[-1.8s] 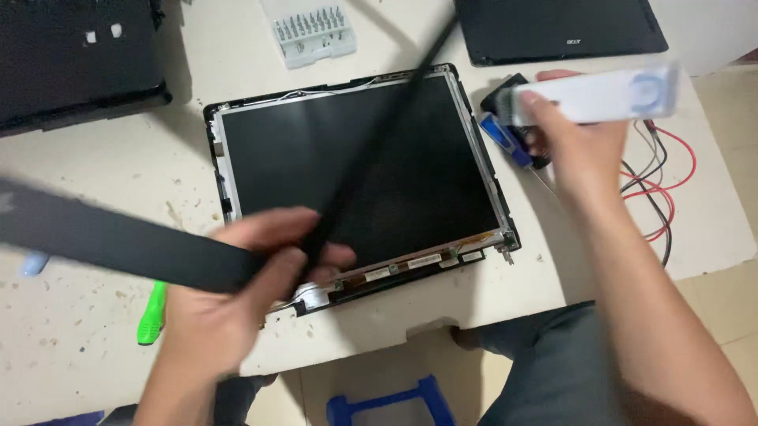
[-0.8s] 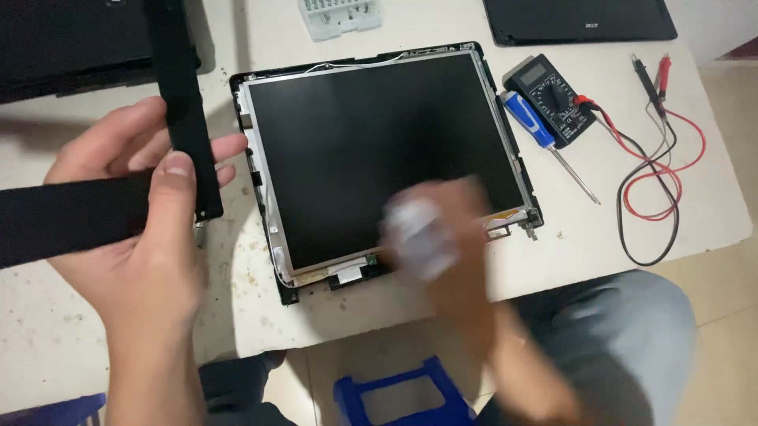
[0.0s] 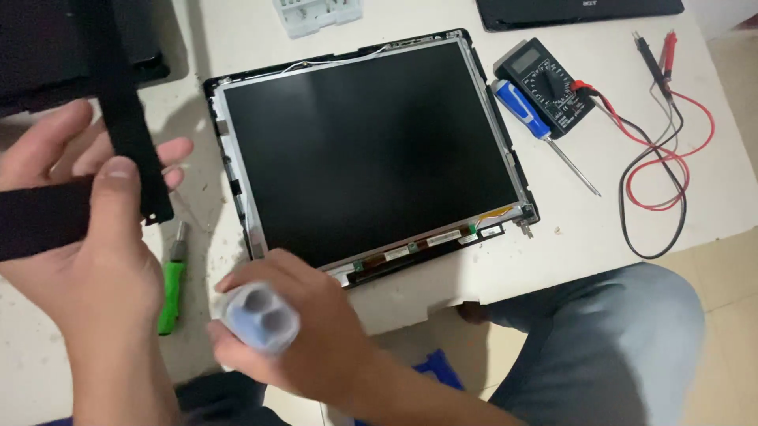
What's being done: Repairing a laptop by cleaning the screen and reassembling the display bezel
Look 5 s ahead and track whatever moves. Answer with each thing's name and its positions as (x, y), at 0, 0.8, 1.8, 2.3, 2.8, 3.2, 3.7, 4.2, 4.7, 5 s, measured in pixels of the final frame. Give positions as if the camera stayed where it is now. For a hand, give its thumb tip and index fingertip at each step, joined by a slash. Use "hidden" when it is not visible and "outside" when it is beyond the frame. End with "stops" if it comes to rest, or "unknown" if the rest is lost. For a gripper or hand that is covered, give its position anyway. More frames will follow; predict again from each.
black Dell display bezel: (95, 166) (29, 180) (52, 170) (46, 169) (65, 142) (88, 146) (88, 142) (121, 132) (124, 118) (134, 114)
white screen cleaning brush: (257, 316) (363, 187) (375, 56) outside (318, 120) (324, 289) (498, 4) (543, 26) outside (543, 105)
left hand: (118, 160)/(85, 119) (74, 157)/(22, 115) (103, 172)/(70, 137) (81, 163)/(54, 123) (83, 165)/(45, 124) (89, 184)/(54, 135) (89, 177)/(59, 128) (116, 164)/(101, 119) (128, 158)/(103, 115) (131, 154)/(109, 108)
right hand: (242, 330)/(245, 286) (327, 207)/(332, 185) (367, 81)/(372, 72) (463, 40)/(476, 27) (286, 146)/(298, 118) (330, 261)/(314, 225) (466, 52)/(465, 21) (503, 89)/(495, 48) (517, 59)/(505, 9) (517, 142)/(495, 111)

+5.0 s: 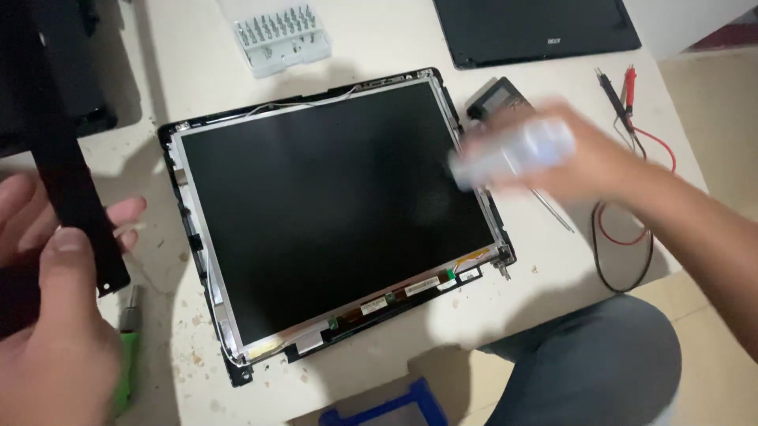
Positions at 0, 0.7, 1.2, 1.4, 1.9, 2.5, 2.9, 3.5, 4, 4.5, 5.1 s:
black Dell display bezel: (62, 189) (57, 204) (58, 221) (59, 221) (6, 255) outside (42, 200) (55, 209) (59, 184) (260, 236) (355, 200)
white screen cleaning brush: (512, 154) (468, 69) (572, 199) (412, 345) outside (463, 186) (590, 51) (603, 39) (602, 38) (583, 54) (583, 54)
left hand: (57, 236)/(29, 185) (51, 251)/(32, 196) (51, 262)/(54, 195) (57, 257)/(51, 192) (23, 258)/outside outside (34, 234)/(46, 186) (45, 227)/(73, 202) (74, 239)/(57, 197) (454, 342)/(444, 273) (199, 254)/(168, 217)
right hand: (487, 191)/(464, 157) (445, 117)/(435, 80) (531, 250)/(526, 211) (407, 377)/(401, 308) (253, 400)/(238, 371) outside (603, 78)/(621, 42) (610, 26)/(626, 19) (595, 42)/outside (471, 165)/(454, 136) (486, 143)/(488, 157)

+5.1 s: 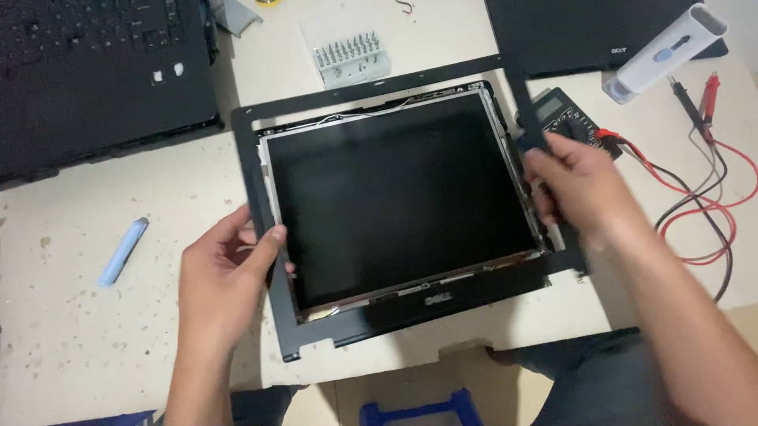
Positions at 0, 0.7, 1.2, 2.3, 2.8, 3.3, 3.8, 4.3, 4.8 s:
black Dell display bezel: (403, 199) (396, 205) (391, 210) (384, 209) (397, 205) (394, 203) (391, 205) (383, 206) (384, 202)
left hand: (277, 232)/(257, 203) (282, 229)/(264, 221) (285, 232)/(256, 214) (280, 235)/(260, 246) (282, 233)/(265, 242) (286, 231)/(263, 239) (415, 282)/(409, 264) (423, 293)/(434, 284) (439, 300)/(435, 285)
right hand: (532, 154)/(534, 167) (508, 170)/(528, 175) (509, 171)/(517, 151) (510, 176)/(523, 171) (516, 181)/(526, 168) (515, 181)/(528, 167) (518, 202)/(532, 183) (523, 268)/(528, 199) (504, 292)/(495, 267)

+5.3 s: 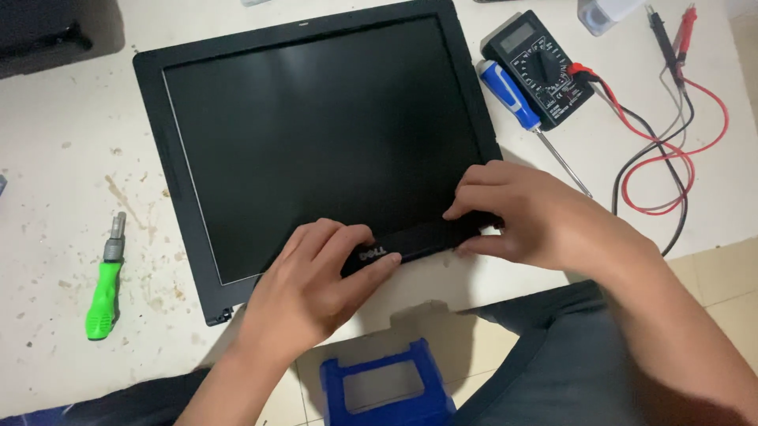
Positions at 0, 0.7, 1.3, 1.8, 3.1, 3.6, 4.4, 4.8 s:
black Dell display bezel: (320, 154) (331, 162) (340, 160) (342, 157) (273, 159) (270, 160) (265, 155) (258, 156)
left hand: (374, 262)/(393, 250) (199, 186)/(158, 168) (193, 179)/(178, 184) (190, 174)/(167, 159) outside outside outside outside
right hand: (462, 255)/(452, 226) (477, 128)/(488, 112) (478, 122)/(493, 125) (478, 119)/(487, 107) (326, 33)/(325, 21) (310, 17)/(309, 13) (301, 25)/(296, 23) (318, 24)/(309, 22)

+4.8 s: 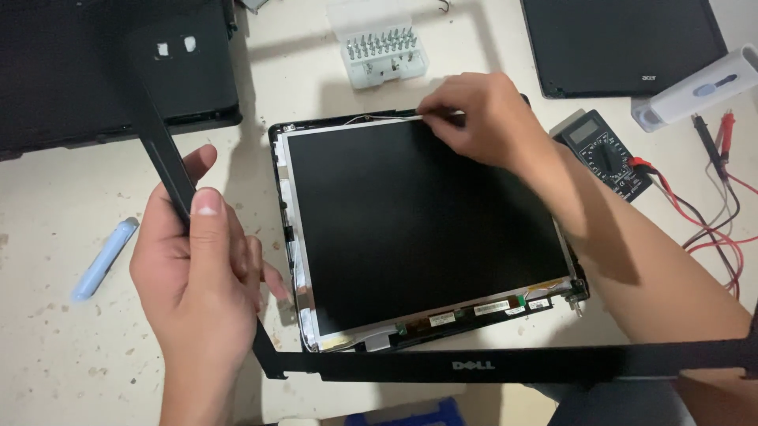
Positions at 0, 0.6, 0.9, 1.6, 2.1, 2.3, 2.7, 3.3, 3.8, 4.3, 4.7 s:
black Dell display bezel: (415, 237) (414, 238) (415, 239) (414, 293) (450, 361) (437, 271) (355, 226) (282, 158) (252, 162) (256, 167) (260, 173)
blue-handled screwdriver: (595, 182) (595, 182) (595, 182) (595, 182) (599, 197) (584, 194) (723, 139) (528, 118) (451, 107) (448, 88) (453, 90)
left hand: (204, 194)/(213, 152) (205, 195)/(214, 150) (202, 194)/(211, 151) (93, 198)/(124, 154) (137, 194)/(153, 192) (118, 186)/(152, 198) (71, 188)/(102, 202) (49, 174)/(78, 200) (20, 198)/(51, 225) (8, 196)/(54, 227) (25, 198)/(67, 250)
right hand: (428, 115)/(421, 113) (430, 112)/(423, 112) (427, 109)/(424, 100) (271, 359)/(246, 335) (600, 214)/(602, 200) (586, 221)/(600, 217) (651, 167)/(669, 158) (486, 68)/(471, 84) (419, 123)/(425, 95) (427, 113)/(425, 110) (436, 114)/(433, 107)

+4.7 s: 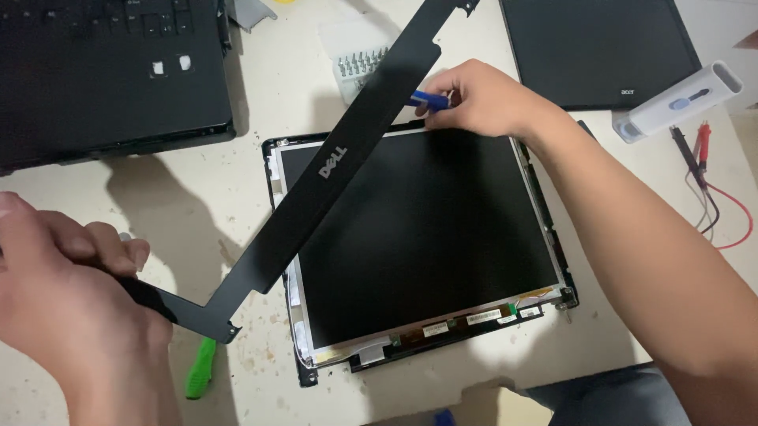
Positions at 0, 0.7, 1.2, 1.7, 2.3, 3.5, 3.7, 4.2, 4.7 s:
black Dell display bezel: (255, 183) (262, 186) (351, 165) (418, 225) (422, 232) (410, 231) (412, 236) (427, 251) (435, 259)
blue-handled screwdriver: (441, 103) (389, 84) (623, 84) (590, 197) (566, 201) (586, 218) (586, 219) (594, 232) (599, 241)
laptop LCD screen assembly: (415, 237) (415, 237) (415, 237) (415, 237) (415, 237) (414, 231) (416, 236) (431, 251) (438, 259)
left hand: (23, 209)/(63, 260) (31, 207)/(73, 262) (154, 176)/(160, 190) (293, 226)/(270, 215) (301, 238)/(267, 225) (300, 249)/(263, 227) (299, 254)/(266, 242) (309, 268)/(288, 260) (312, 265)/(284, 235)
right hand: (426, 126)/(422, 119) (424, 112)/(437, 110) (591, 85)/(585, 113) (547, 201)/(562, 202) (538, 203)/(546, 201) (548, 234)/(569, 238) (546, 237)/(576, 242) (555, 258)/(589, 260) (567, 268)/(588, 268)

